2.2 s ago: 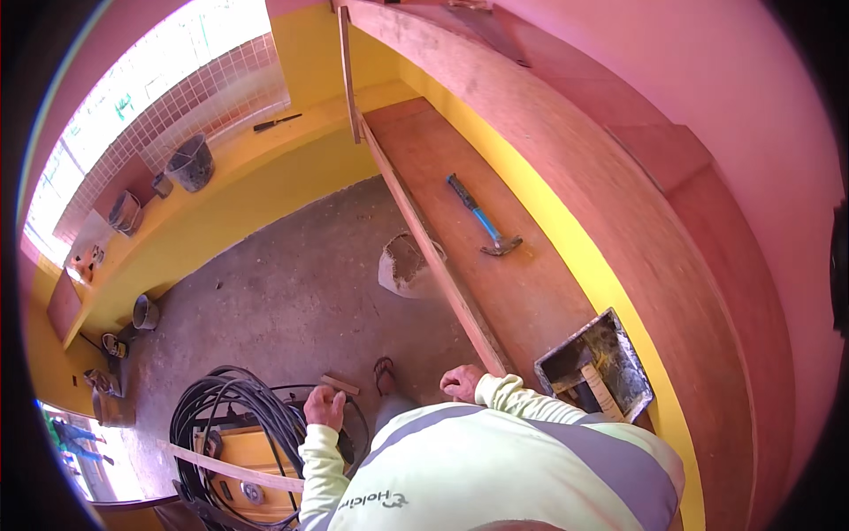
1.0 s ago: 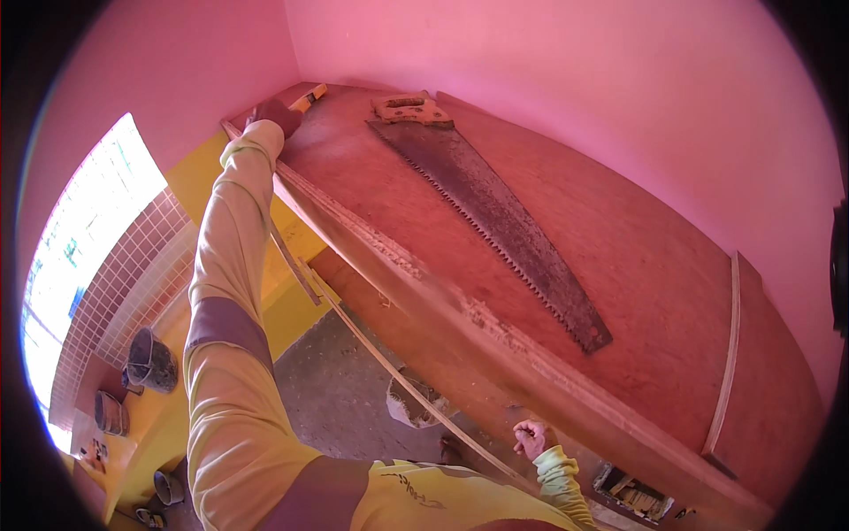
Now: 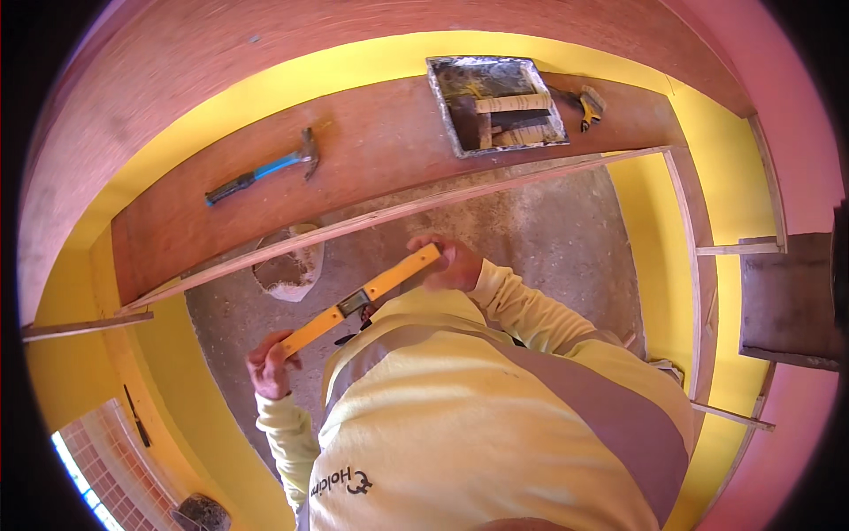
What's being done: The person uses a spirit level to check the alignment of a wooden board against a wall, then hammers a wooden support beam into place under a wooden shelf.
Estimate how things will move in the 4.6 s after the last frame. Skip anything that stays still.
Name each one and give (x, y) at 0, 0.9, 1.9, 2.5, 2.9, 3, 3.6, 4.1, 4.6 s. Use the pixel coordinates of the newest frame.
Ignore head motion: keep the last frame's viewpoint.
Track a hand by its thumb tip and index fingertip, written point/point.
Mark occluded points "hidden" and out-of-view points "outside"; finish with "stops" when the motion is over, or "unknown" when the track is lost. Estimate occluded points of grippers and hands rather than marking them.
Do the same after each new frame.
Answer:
yellow spirit level: (356, 303) (425, 202) (445, 189) (443, 177) stops
left hand: (274, 350)/(286, 337) (363, 217)/(350, 221) (401, 200)/(401, 196) (402, 182)/(398, 183) (403, 180)/(405, 181) (403, 178)/(407, 180) (400, 175)/(408, 180) (398, 178)/(412, 183) (401, 179)/(405, 183)
right hand: (427, 279)/(417, 254) (490, 197)/(477, 180) (504, 177)/(497, 164) (501, 171)/(491, 157) (500, 168)/(492, 152) stops

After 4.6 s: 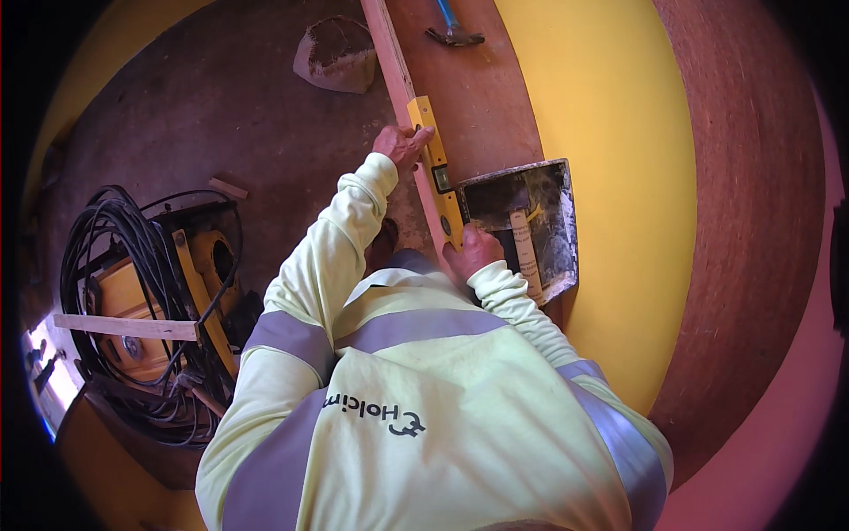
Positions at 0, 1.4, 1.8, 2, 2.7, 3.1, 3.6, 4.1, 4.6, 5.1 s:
yellow spirit level: (439, 175) (439, 175) (440, 175) (440, 175) (448, 175) (452, 79) (473, 92) (464, 88) stops
wooden-handled claw hammer: (203, 397) (203, 397) (203, 397) (203, 397) (203, 397) (203, 397) (205, 408) (214, 397) (139, 403) (173, 119)
left hand: (430, 131)/(425, 142) (431, 129)/(426, 140) (431, 130)/(427, 141) (430, 128)/(427, 141) (278, 225)/(261, 211) (205, 345)/(190, 357) (217, 373)/(198, 385) (223, 391)/(221, 401) (140, 386)/(144, 383) (204, 158)/(201, 164)
right hand: (452, 245)/(467, 239) (451, 246)/(468, 239) (452, 245)/(468, 238) (452, 245)/(468, 238) (452, 243)/(471, 240) (463, 127)/(474, 137) (482, 135)/(502, 142) (404, 87)/(430, 68) (407, 96)/(425, 80) (410, 109)/(432, 92)

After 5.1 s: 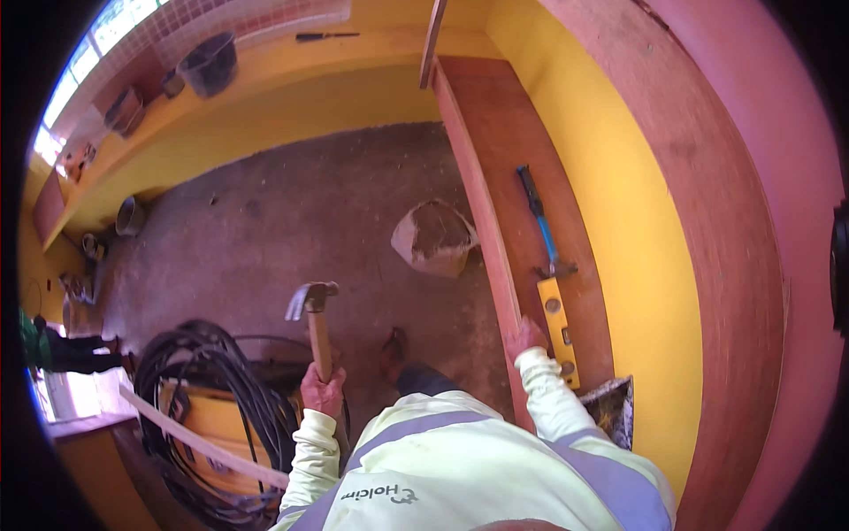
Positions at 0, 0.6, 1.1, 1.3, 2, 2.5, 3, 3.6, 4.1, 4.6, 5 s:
wooden-handled claw hammer: (321, 352) (341, 91) (400, 20) (405, 22) (402, 35) (397, 32) (362, 126) (421, 369) (387, 488) (406, 523) (396, 518)
left hand: (337, 370)/(332, 371) (352, 133)/(342, 129) (405, 47)/(396, 46) (403, 53)/(396, 50) (400, 64)/(392, 62) (398, 54)/(391, 52) (370, 156)/(364, 161) (422, 390)/(411, 390) (399, 500)/(392, 500) (415, 530)/(410, 530) (407, 522)/(400, 522)
right hand: (509, 334)/(527, 316) (510, 355)/(531, 342) (513, 359)/(536, 352) (513, 358)/(537, 351) (510, 369)/(537, 361) (512, 368)/(536, 361) (510, 365)/(533, 351) (506, 335)/(521, 316) (512, 321)/(530, 294) (550, 329)/(574, 310) (560, 315)/(558, 315)

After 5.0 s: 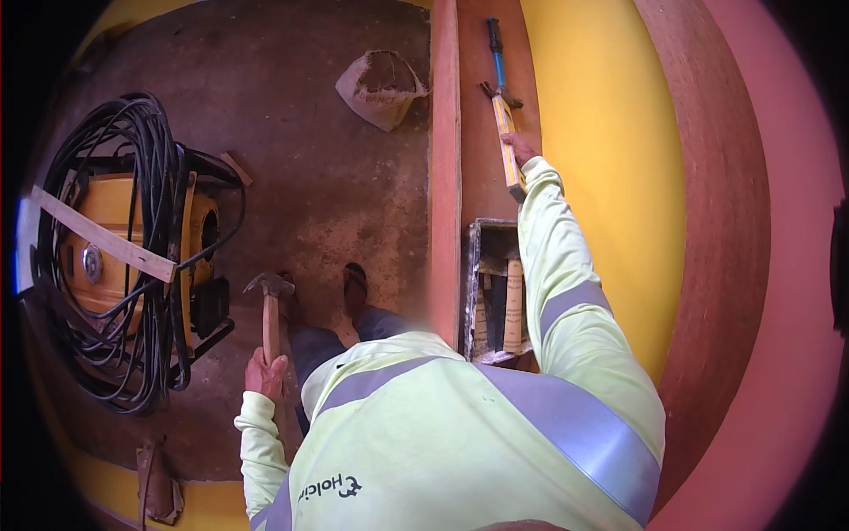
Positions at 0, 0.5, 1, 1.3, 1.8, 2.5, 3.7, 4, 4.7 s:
yellow spirit level: (509, 149) (469, 243) (468, 250) (467, 251) (468, 247) (463, 242) (496, 160) (516, 154) (516, 154)
wooden-handled claw hammer: (271, 332) (278, 330) (276, 340) (275, 339) (278, 337) (287, 328) (280, 327) (281, 323) (282, 162)
left hand: (284, 357)/(276, 360) (288, 356)/(277, 355) (288, 364)/(279, 363) (286, 363)/(277, 362) (288, 361)/(277, 361) (293, 359)/(278, 352) (290, 358)/(273, 354) (290, 353)/(274, 351) (279, 196)/(263, 198)
right hand: (501, 135)/(497, 145) (461, 255)/(483, 251) (464, 265)/(488, 258) (462, 269)/(489, 265) (456, 271)/(481, 265) (452, 267)/(469, 262) (490, 164)/(497, 176) (443, 131)/(466, 129) (440, 151)/(459, 139)

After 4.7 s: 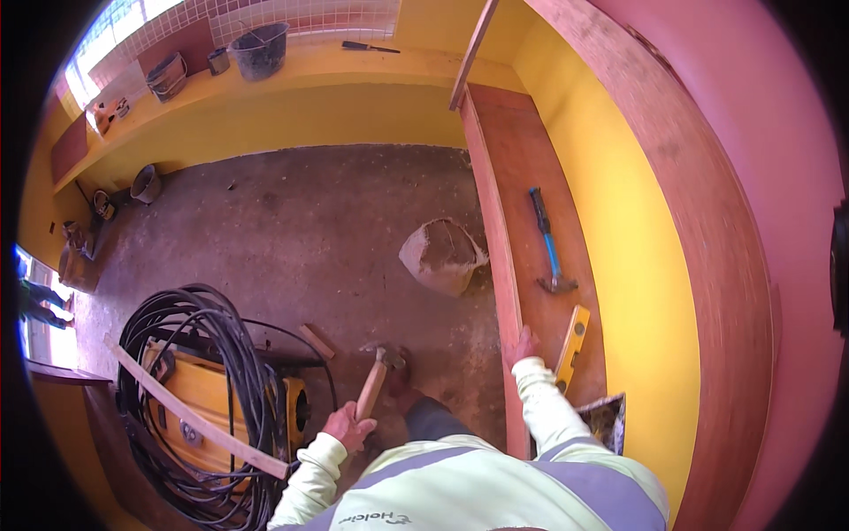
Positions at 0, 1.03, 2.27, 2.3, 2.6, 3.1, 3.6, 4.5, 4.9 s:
yellow spirit level: (572, 348) (572, 348) (572, 348) (572, 348) (572, 348) (572, 348) (567, 352) (530, 373) (526, 376)
wooden-handled claw hammer: (370, 392) (422, 88) (353, 229) (352, 236) (360, 303) (361, 428) (369, 500) (358, 517) (385, 521)
left hand: (373, 423)/(359, 421) (412, 103)/(407, 96) (352, 233)/(345, 236) (351, 244)/(344, 247) (364, 326)/(355, 326) (368, 452)/(351, 449) (373, 524)/(362, 516) outside outside
right hand: (509, 344)/(524, 328) (501, 277)/(521, 264) (497, 269)/(513, 255) (498, 268)/(513, 255) (490, 250)/(504, 239) (533, 288)/(550, 287) (549, 360)/(565, 356) (516, 388)/(539, 374) (520, 388)/(536, 374)

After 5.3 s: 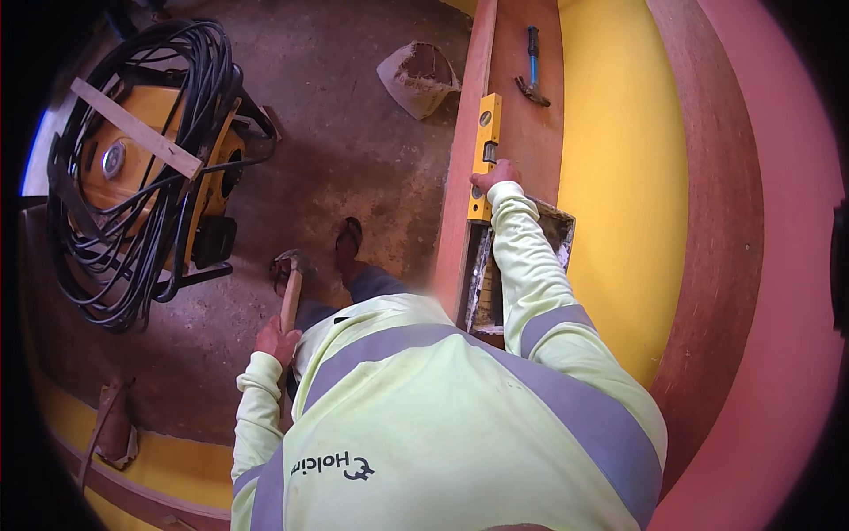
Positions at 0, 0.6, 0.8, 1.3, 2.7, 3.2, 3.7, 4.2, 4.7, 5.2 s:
yellow spirit level: (486, 155) (488, 159) (477, 145) (484, 144) (482, 151) (487, 152) (483, 154) (533, 157) (540, 170) (540, 170)
wooden-handled claw hammer: (289, 305) (285, 299) (280, 303) (275, 297) (283, 318) (288, 309) (288, 314) (290, 283) (329, 268) (387, 262)
left hand: (298, 332)/(283, 326) (292, 328)/(278, 323) (291, 329)/(279, 323) (280, 325)/(265, 315) (291, 344)/(275, 338) (294, 338)/(279, 330) (294, 338)/(281, 332) (294, 310)/(281, 305) (335, 302)/(323, 291) (396, 263)/(389, 269)
right hand: (477, 178)/(496, 172) (475, 183)/(497, 180) (470, 176)/(489, 172) (469, 174)/(480, 173) (473, 151)/(502, 123) (471, 163)/(503, 125) (475, 167)/(504, 129) (533, 149)/(539, 157) (509, 165)/(507, 153) (523, 226)/(517, 217)

